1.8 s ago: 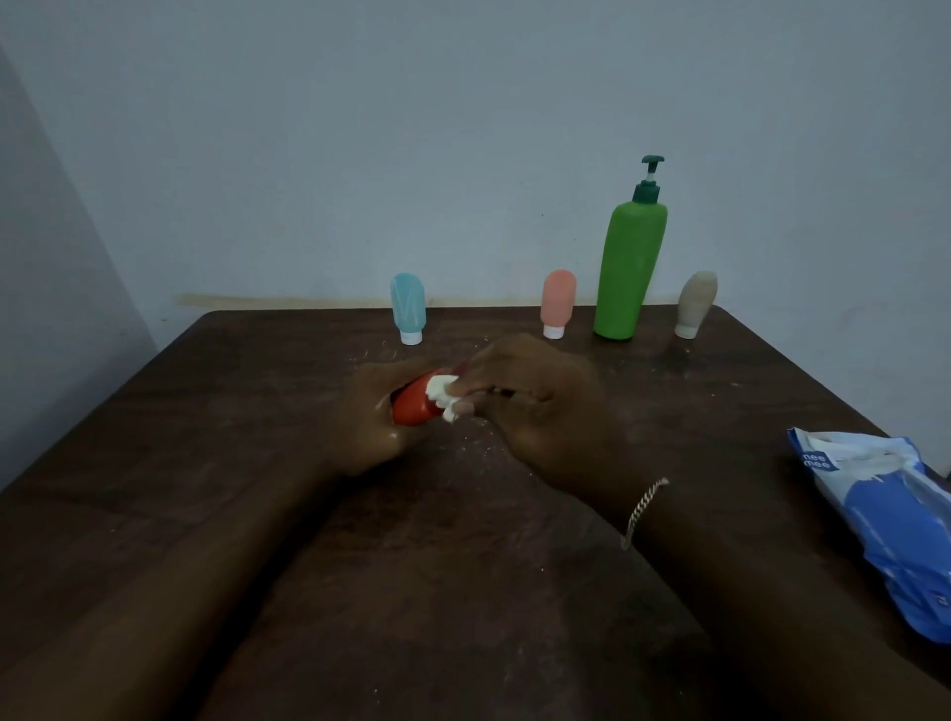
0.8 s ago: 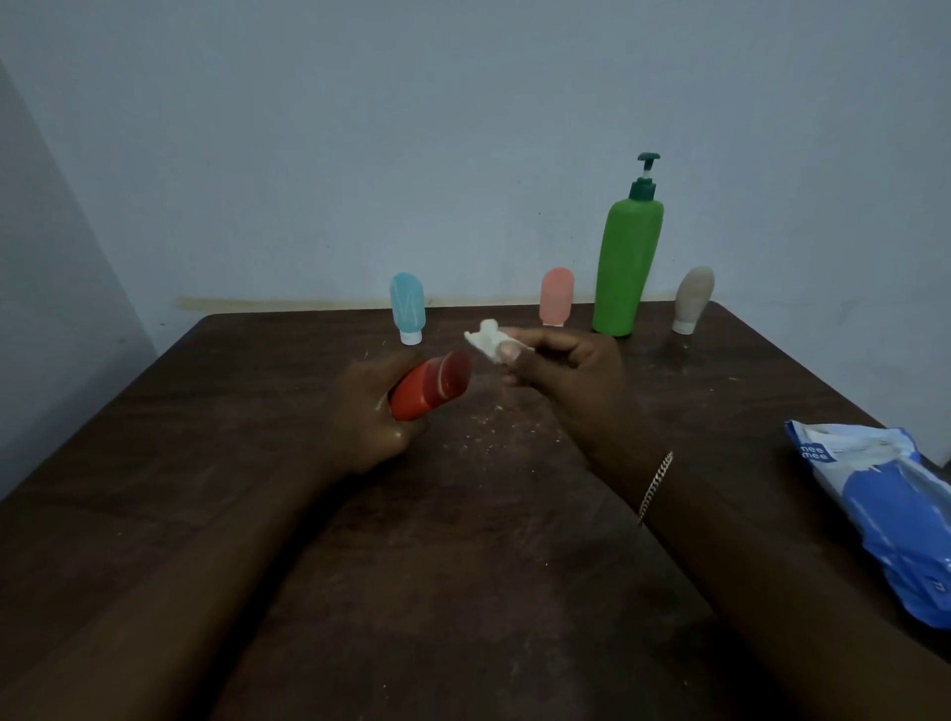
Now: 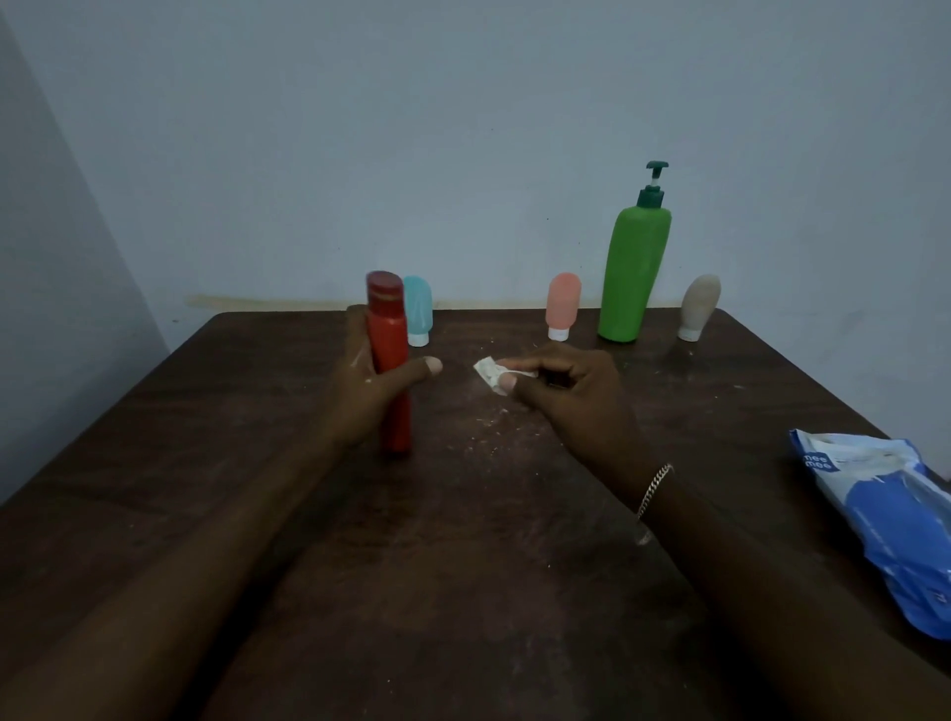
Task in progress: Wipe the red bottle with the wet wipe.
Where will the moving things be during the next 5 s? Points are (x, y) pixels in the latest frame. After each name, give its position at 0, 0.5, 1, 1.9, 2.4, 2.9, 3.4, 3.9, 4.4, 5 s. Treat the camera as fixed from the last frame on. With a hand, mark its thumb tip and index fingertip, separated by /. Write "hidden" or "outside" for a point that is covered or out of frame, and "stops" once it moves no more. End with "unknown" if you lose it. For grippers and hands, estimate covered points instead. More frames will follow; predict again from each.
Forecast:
red shampoo bottle: (389, 361) (398, 369) (398, 370) (387, 377) (385, 379) (393, 376) (392, 377) (396, 376) (396, 380) (385, 363)
crumpled white wet wipe: (492, 373) (500, 355) (463, 411) (432, 398) (427, 388) (471, 404) (464, 410) (465, 391) (463, 387) (471, 400)
left hand: (440, 365)/(401, 321) (371, 325)/(405, 355) (367, 334)/(407, 359) (378, 343)/(413, 371) (378, 343)/(410, 369) (376, 337)/(406, 363) (382, 339)/(410, 361) (387, 339)/(408, 360) (387, 344)/(408, 363) (393, 343)/(399, 339)
right hand: (503, 377)/(502, 355) (502, 365)/(508, 327) (478, 418)/(468, 405) (455, 416)/(437, 403) (447, 405)/(431, 379) (469, 398)/(472, 402) (466, 413)/(464, 410) (476, 397)/(471, 384) (480, 395)/(466, 380) (480, 407)/(479, 403)

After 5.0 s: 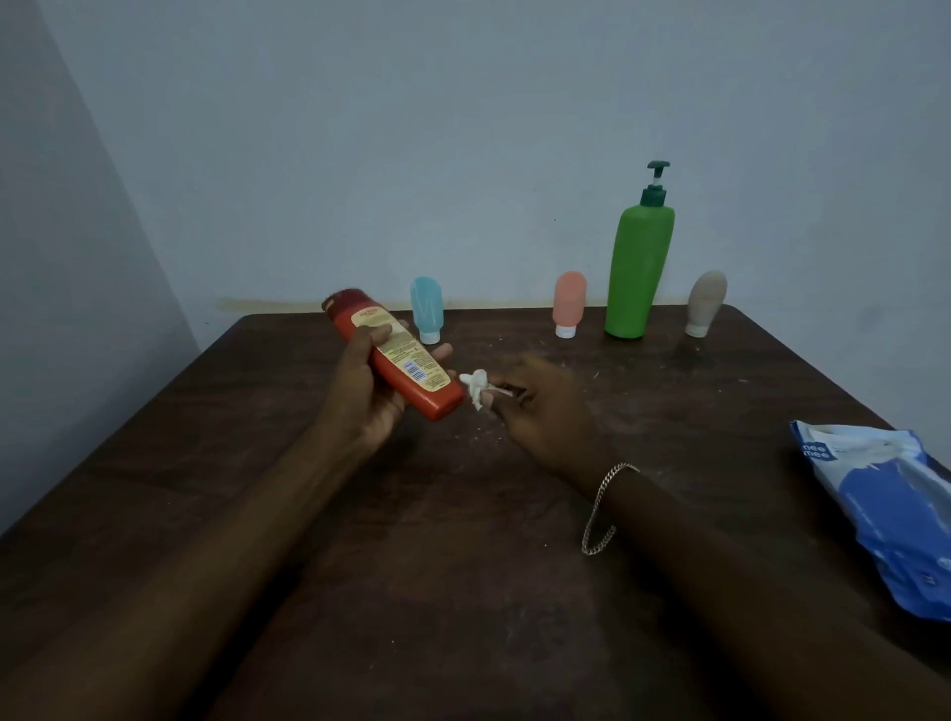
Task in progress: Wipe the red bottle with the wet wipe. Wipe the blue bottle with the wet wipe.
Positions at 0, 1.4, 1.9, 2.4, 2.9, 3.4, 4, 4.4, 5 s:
red shampoo bottle: (395, 354) (515, 280) stops
small blue bottle with white cap: (426, 309) (426, 309) (426, 309) (427, 305) (427, 309) (460, 365) (493, 383) (490, 401) (495, 404)
crumpled white wet wipe: (477, 388) (583, 367) (586, 364) (570, 360) (565, 360) (542, 371) (516, 375) (504, 398) (530, 392)
left hand: (402, 333)/(408, 331) (519, 279)/(512, 243) (482, 266)/(464, 227) (451, 326)/(415, 327) (444, 338)/(416, 327) (456, 400)/(434, 378) (484, 415)/(466, 394) (488, 423)/(469, 416) (493, 426)/(471, 414)
right hand: (485, 394)/(484, 391) (580, 367)/(581, 359) (582, 365)/(583, 356) (569, 366)/(571, 355) (561, 368)/(561, 348) (542, 373)/(542, 357) (526, 373)/(522, 360) (512, 404)/(499, 383) (537, 389)/(530, 379)

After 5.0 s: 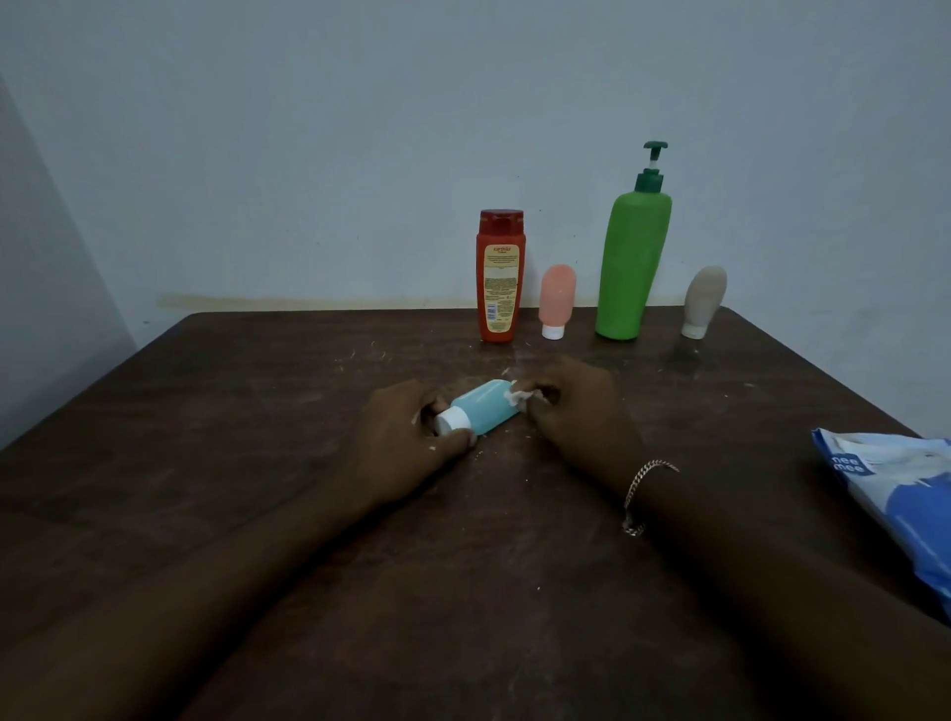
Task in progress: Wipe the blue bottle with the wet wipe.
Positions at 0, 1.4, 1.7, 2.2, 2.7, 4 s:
crumpled white wet wipe: (519, 395) (469, 413) (529, 389) (516, 384) (515, 370) (470, 401)
left hand: (476, 435)/(449, 421) (473, 426)/(448, 411) stops
right hand: (527, 392)/(518, 380) (481, 408)/(468, 390) (534, 383)/(534, 363) (527, 378)/(522, 362) (524, 362)/(516, 350) (477, 403)/(464, 373)

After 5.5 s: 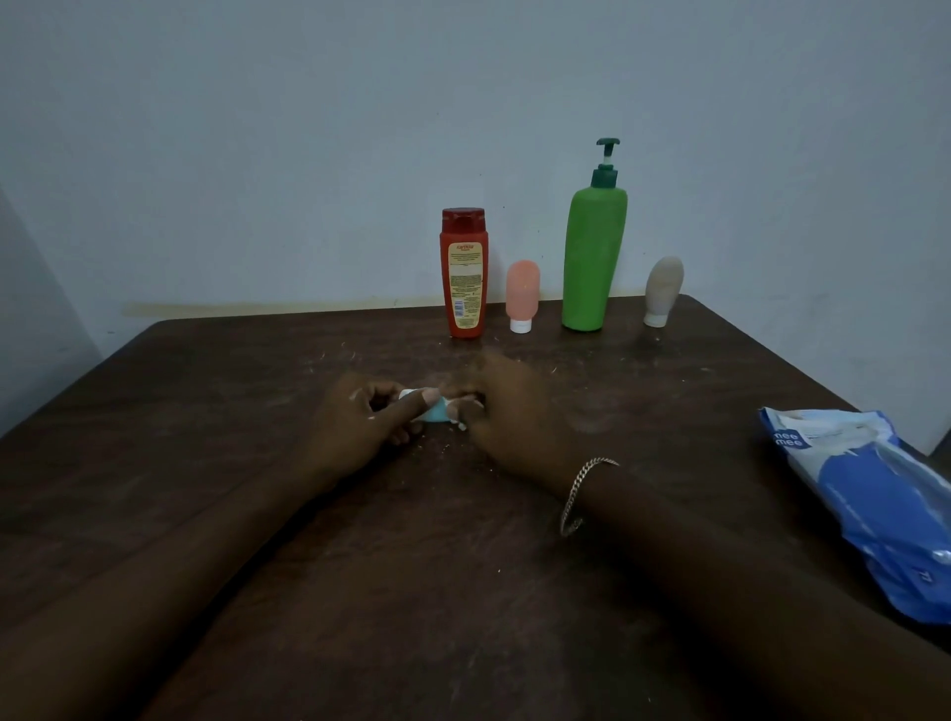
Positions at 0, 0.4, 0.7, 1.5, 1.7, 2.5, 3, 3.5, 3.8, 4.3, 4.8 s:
crumpled white wet wipe: (453, 410) (487, 391) (480, 386) (442, 413) (469, 404) (463, 398) (457, 404) (490, 396) (487, 395) (489, 376) (464, 385)
left hand: (433, 388)/(429, 407) (437, 419)/(421, 405) (435, 424)/(413, 397) (431, 419)/(415, 398) (433, 418)/(412, 395) (428, 427)/(415, 400) (423, 430)/(410, 403) (424, 431)/(410, 401) (426, 424)/(409, 397) (423, 433)/(410, 401) (426, 432)/(408, 401)
right hand: (455, 404)/(442, 382) (486, 388)/(480, 370) (481, 382)/(475, 364) (446, 408)/(436, 381) (467, 396)/(463, 380) (465, 399)/(459, 378) (461, 404)/(455, 388) (493, 389)/(486, 383) (487, 387)/(485, 383) (504, 367)/(491, 359) (468, 381)/(462, 366)

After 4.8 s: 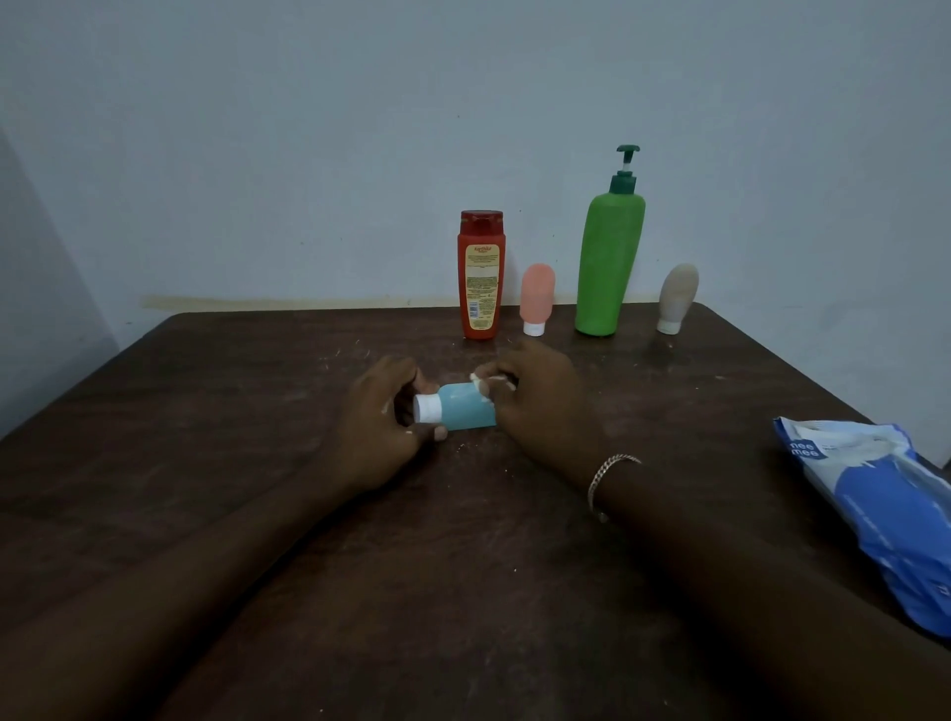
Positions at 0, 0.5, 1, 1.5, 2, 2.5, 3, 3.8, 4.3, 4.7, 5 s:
small blue bottle with white cap: (462, 406) (464, 406) (451, 407) (463, 402) (456, 401) (456, 394) (464, 347) (407, 400) (424, 402) (436, 420) (438, 408)
crumpled white wet wipe: (483, 385) (489, 396) (463, 410) (488, 386) (480, 392) (507, 392) (467, 387) (459, 385) (446, 393) (453, 408) (479, 393)
left hand: (444, 431)/(427, 399) (448, 431)/(431, 399) (449, 426)/(431, 400) (445, 426)/(434, 393) (450, 421)/(437, 394) (441, 409)/(425, 384) (435, 381)/(435, 369) (416, 349)/(423, 354) (435, 427)/(430, 392) (444, 439)/(444, 397) (457, 437)/(453, 395)
right hand: (487, 381)/(481, 367) (491, 387)/(484, 377) (466, 413)/(454, 401) (491, 383)/(483, 368) (479, 385)/(471, 368) (503, 387)/(497, 370) (474, 386)/(470, 374) (465, 383)/(460, 369) (460, 414)/(444, 381) (454, 406)/(457, 392) (486, 399)/(464, 389)

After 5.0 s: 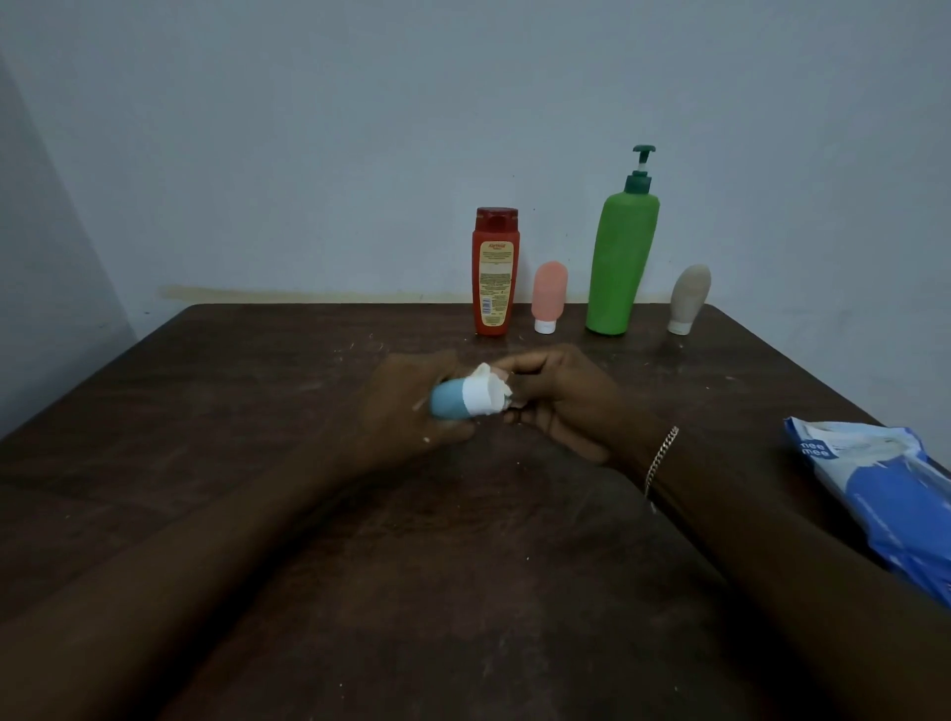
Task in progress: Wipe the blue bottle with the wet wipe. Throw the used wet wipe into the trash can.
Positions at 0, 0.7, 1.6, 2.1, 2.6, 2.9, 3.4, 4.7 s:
small blue bottle with white cap: (453, 398) (435, 399) (442, 407) (439, 403) (420, 382) (410, 351) (415, 299) (433, 272)
crumpled white wet wipe: (493, 385) (488, 390) (487, 391) (486, 394) (512, 376) (520, 366) (534, 361) (534, 329)
left hand: (471, 427)/(468, 386) (458, 429)/(464, 390) (463, 439)/(466, 404) (458, 433)/(461, 400) (450, 376)/(416, 363) (415, 355)/(404, 338) (417, 305)/(410, 275) (503, 305)/(489, 287)
right hand: (500, 391)/(478, 380) (485, 392)/(479, 372) (486, 393)/(484, 382) (482, 394)/(478, 382) (516, 377)/(521, 370) (516, 377)/(516, 350) (530, 372)/(530, 352) (533, 337)/(535, 316)

